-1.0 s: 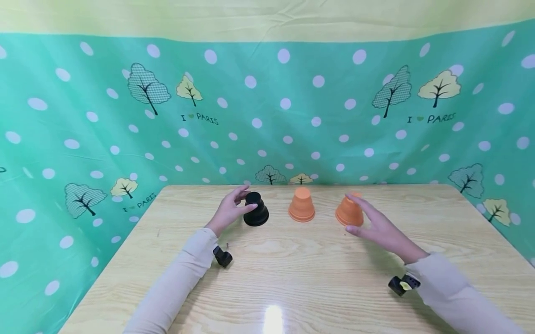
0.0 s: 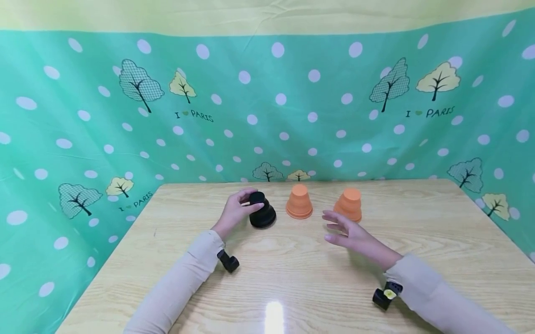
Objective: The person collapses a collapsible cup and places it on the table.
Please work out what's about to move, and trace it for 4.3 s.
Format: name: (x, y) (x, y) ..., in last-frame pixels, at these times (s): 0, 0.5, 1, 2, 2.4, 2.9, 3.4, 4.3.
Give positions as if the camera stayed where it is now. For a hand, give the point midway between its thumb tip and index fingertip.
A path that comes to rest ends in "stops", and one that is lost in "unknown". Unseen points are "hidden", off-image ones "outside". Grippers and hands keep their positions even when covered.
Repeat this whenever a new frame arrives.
black collapsible cup: (262, 211) (281, 215) (296, 222) (304, 226) (306, 225) (313, 222) (310, 230) (310, 236)
left hand: (256, 198) (275, 204) (290, 211) (301, 219) (303, 219) (295, 213) (287, 206) (303, 219)
right hand: (323, 225) (316, 229) (310, 227) (312, 221) (317, 218) (325, 216) (322, 219) (317, 219)

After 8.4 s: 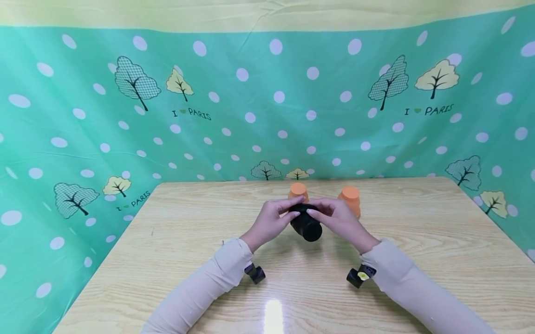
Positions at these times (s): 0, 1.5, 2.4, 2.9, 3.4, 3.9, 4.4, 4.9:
right hand: (303, 209) (309, 204) (306, 207) (305, 209) (313, 202) (314, 200) (313, 200) (307, 206)

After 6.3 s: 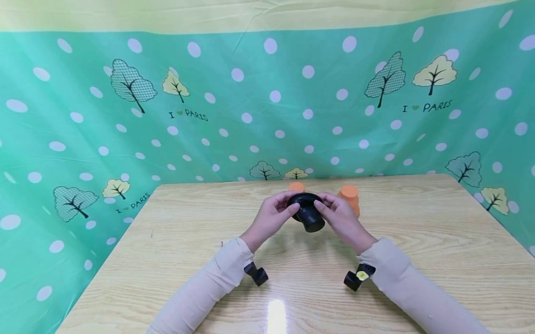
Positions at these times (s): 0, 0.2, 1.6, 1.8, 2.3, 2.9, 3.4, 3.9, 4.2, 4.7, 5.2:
left hand: (297, 200) (298, 201) (300, 207) (299, 208) (299, 211) (300, 205) (300, 203) (300, 204) (296, 201) (300, 211) (301, 206)
right hand: (310, 203) (310, 202) (308, 203) (307, 206) (305, 208) (307, 206) (312, 200) (313, 200) (313, 201) (303, 215) (304, 215)

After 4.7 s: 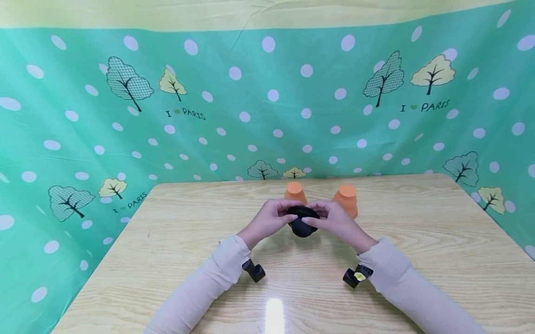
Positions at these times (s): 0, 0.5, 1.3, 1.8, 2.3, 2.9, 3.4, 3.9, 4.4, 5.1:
black collapsible cup: (303, 221) (303, 217) (303, 214) (301, 217) (302, 218) (306, 206) (304, 207) (302, 218) (305, 211) (305, 208)
left hand: (298, 211) (299, 205) (299, 207) (300, 208) (301, 207) (296, 201) (295, 203) (300, 209) (296, 200) (296, 206)
right hand: (301, 215) (302, 215) (305, 208) (303, 213) (302, 214) (310, 202) (310, 203) (302, 212) (307, 206) (310, 203)

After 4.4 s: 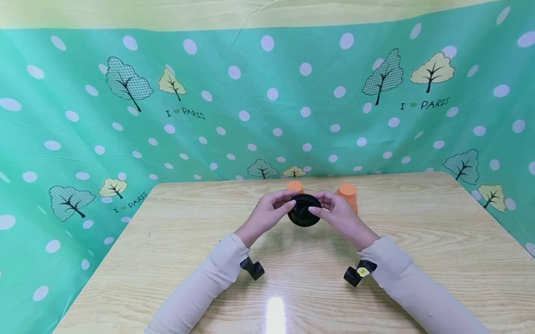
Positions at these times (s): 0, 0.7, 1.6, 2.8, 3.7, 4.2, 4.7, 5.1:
black collapsible cup: (304, 210) (304, 207) (302, 219) (305, 207) (301, 210) (297, 210) (296, 213) (294, 213)
left hand: (295, 199) (296, 204) (299, 215) (298, 200) (293, 203) (290, 207) (284, 208) (284, 211)

